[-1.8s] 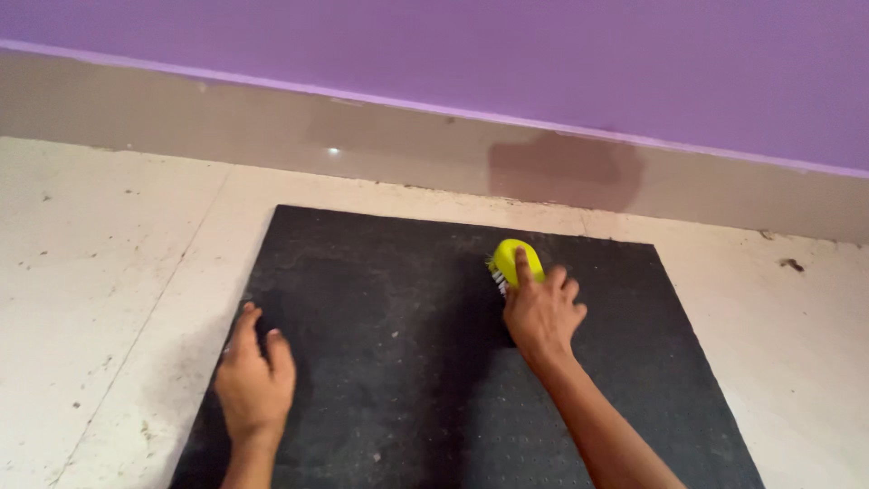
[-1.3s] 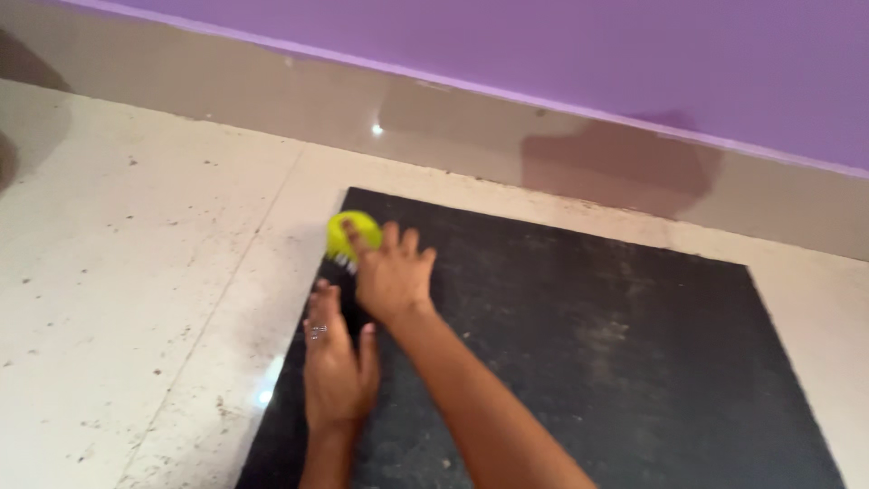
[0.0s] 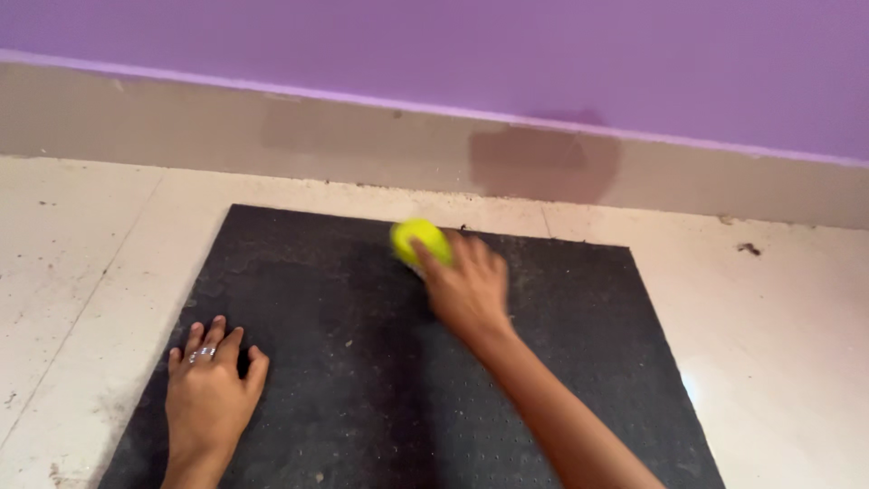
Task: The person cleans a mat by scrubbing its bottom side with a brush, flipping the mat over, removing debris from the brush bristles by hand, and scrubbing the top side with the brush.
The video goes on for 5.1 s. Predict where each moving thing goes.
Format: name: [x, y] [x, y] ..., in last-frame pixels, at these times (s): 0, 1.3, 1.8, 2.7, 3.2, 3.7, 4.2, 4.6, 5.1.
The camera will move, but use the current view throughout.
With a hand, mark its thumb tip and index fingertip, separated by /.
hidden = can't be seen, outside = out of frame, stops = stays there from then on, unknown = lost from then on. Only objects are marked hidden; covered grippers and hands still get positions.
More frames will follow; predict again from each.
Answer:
dark grey doormat: [414, 374] [414, 374] [429, 370] [433, 397] [484, 309] [495, 380] [448, 446] [416, 395] [411, 326]
yellow-green scrub brush: [430, 254] [723, 356] stops
left hand: [253, 349]/[237, 333] [256, 348]/[242, 331] [269, 339]/[255, 326] [277, 200]/[298, 197] [229, 205]/[259, 242] [216, 356]/[249, 339] outside/[216, 459] outside [244, 444]/[255, 421]
right hand: [434, 274]/[418, 246] [480, 285]/[491, 236] [471, 276]/[478, 235] [548, 238]/[549, 217] [659, 200]/[632, 185] [699, 325]/[655, 309] outside/[634, 462] outside/[531, 448] [512, 445]/[480, 408]

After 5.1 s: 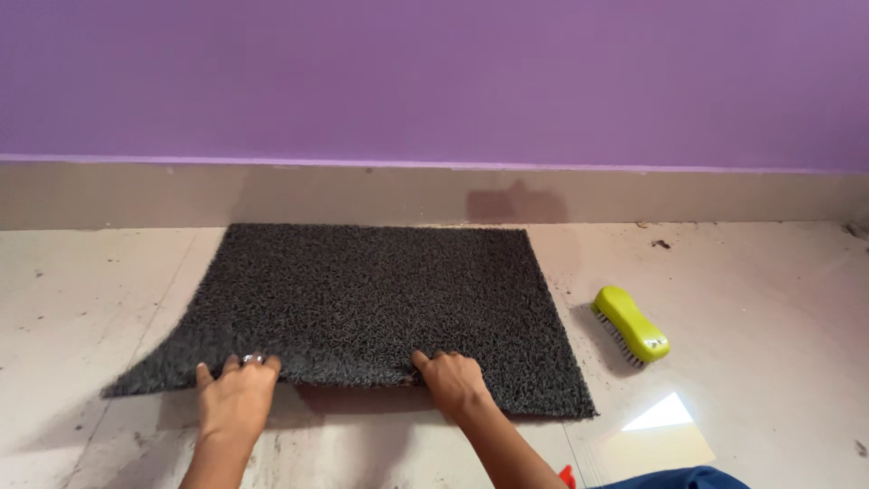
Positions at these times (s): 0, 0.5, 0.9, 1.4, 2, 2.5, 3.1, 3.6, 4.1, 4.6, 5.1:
dark grey doormat: [369, 307] [363, 328] stops
yellow-green scrub brush: [630, 326] [630, 326] [609, 318] [469, 325] [445, 366] [396, 407] [397, 429] [550, 345] [539, 328] [554, 327] [555, 331]
left hand: [260, 379]/[266, 370] [345, 398]/[325, 363] [428, 357]/[417, 338] [334, 370]/[322, 348] [320, 375]/[309, 349] [317, 379]/[305, 351] [315, 381]/[304, 353] [315, 379]/[303, 352] [497, 319]/[484, 310] [569, 272]/[555, 281] [503, 280]/[519, 296]
right hand: [443, 376]/[421, 356] [487, 338]/[490, 309] [595, 337]/[630, 309] [484, 350]/[493, 309] [443, 389]/[449, 348] [423, 425]/[415, 373] [446, 411]/[405, 395] [572, 355]/[545, 329] [554, 338]/[542, 329] [574, 329]/[558, 321] [581, 314]/[559, 324]

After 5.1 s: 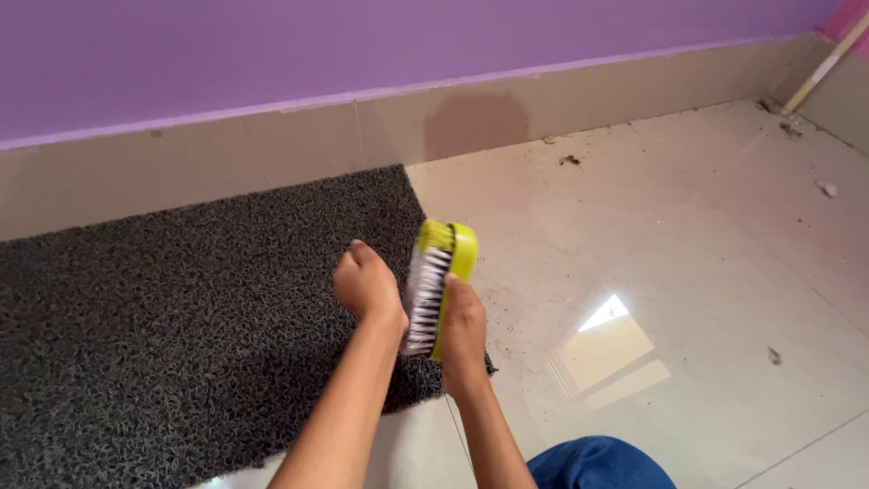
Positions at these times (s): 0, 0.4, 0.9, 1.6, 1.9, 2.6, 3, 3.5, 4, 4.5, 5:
yellow-green scrub brush: [440, 291] [424, 316] [438, 322] [472, 292] [469, 307] [458, 309] [437, 317] [467, 302] [459, 318] [432, 302] [417, 301]
left hand: [353, 248]/[373, 265] [484, 229]/[493, 259] [617, 265]/[607, 296] [477, 301]/[446, 270] [467, 287]/[459, 298] [577, 279]/[575, 299] [505, 290]/[509, 275] [456, 292]/[451, 298] [623, 331]/[627, 297] [450, 226]/[432, 242] [505, 258]/[495, 269]
right hand: [450, 276]/[430, 290] [474, 284]/[439, 284] [484, 288]/[442, 283] [493, 294]/[446, 280] [499, 300]/[457, 282] [487, 297]/[452, 291] [492, 299]/[450, 290] [491, 304]/[452, 290] [475, 292]/[443, 289] [460, 283]/[427, 295] [439, 299]/[429, 304]

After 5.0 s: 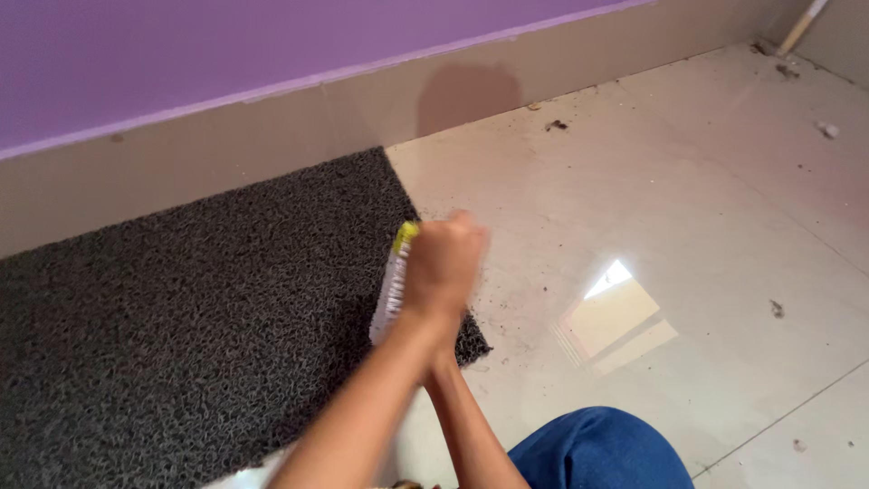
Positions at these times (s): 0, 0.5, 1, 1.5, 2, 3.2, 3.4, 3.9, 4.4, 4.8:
yellow-green scrub brush: [398, 283] [403, 296] [400, 292] [392, 295] [389, 296] [280, 333] [437, 264] [311, 309] [364, 276] [364, 276]
left hand: [477, 231]/[468, 243] [780, 332]/[748, 340] [387, 288]/[385, 262] [233, 474]/[240, 453] [239, 438]/[241, 435] [224, 366]/[194, 341] [226, 363]/[196, 342] [237, 362]/[198, 343] [326, 354]/[292, 323] [320, 357]/[290, 324]
right hand: [419, 279]/[412, 285] [423, 269]/[392, 290] [418, 269]/[392, 286] [405, 276]/[383, 301] [402, 275]/[380, 298] [284, 354]/[280, 302] [422, 266]/[454, 246] [305, 342]/[296, 301] [463, 322]/[470, 315] [465, 346]/[477, 335]

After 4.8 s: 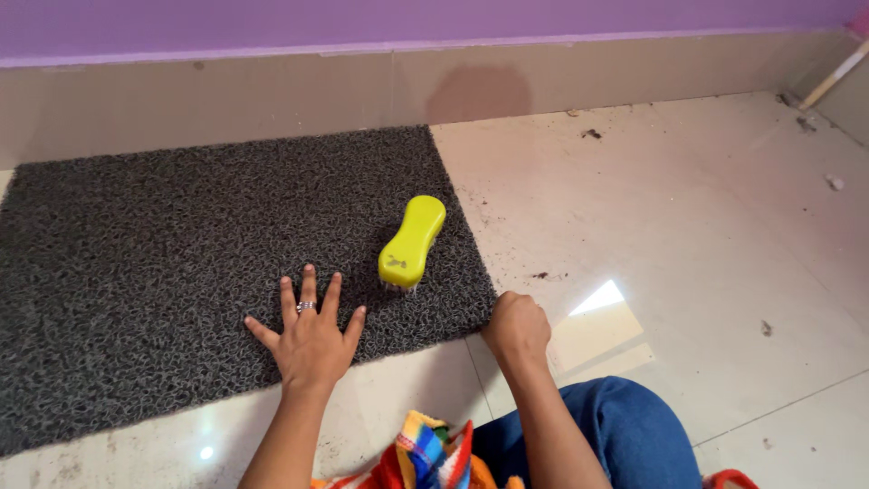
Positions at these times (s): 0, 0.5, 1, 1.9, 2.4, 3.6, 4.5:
yellow-green scrub brush: [411, 243] [411, 243] [411, 243] [493, 230] [427, 225] [418, 223] [418, 223]
left hand: [359, 310]/[334, 276] [360, 309]/[336, 277] [359, 309]/[335, 277] [326, 330]/[307, 294] [274, 315]/[237, 290] [276, 307]/[238, 278] [261, 304]/[237, 276]
right hand: [492, 323]/[504, 315] [581, 267]/[581, 269] [435, 254]/[482, 214] [469, 261]/[469, 241] [405, 270]/[413, 224] [326, 304]/[349, 253] [263, 297]/[276, 248]

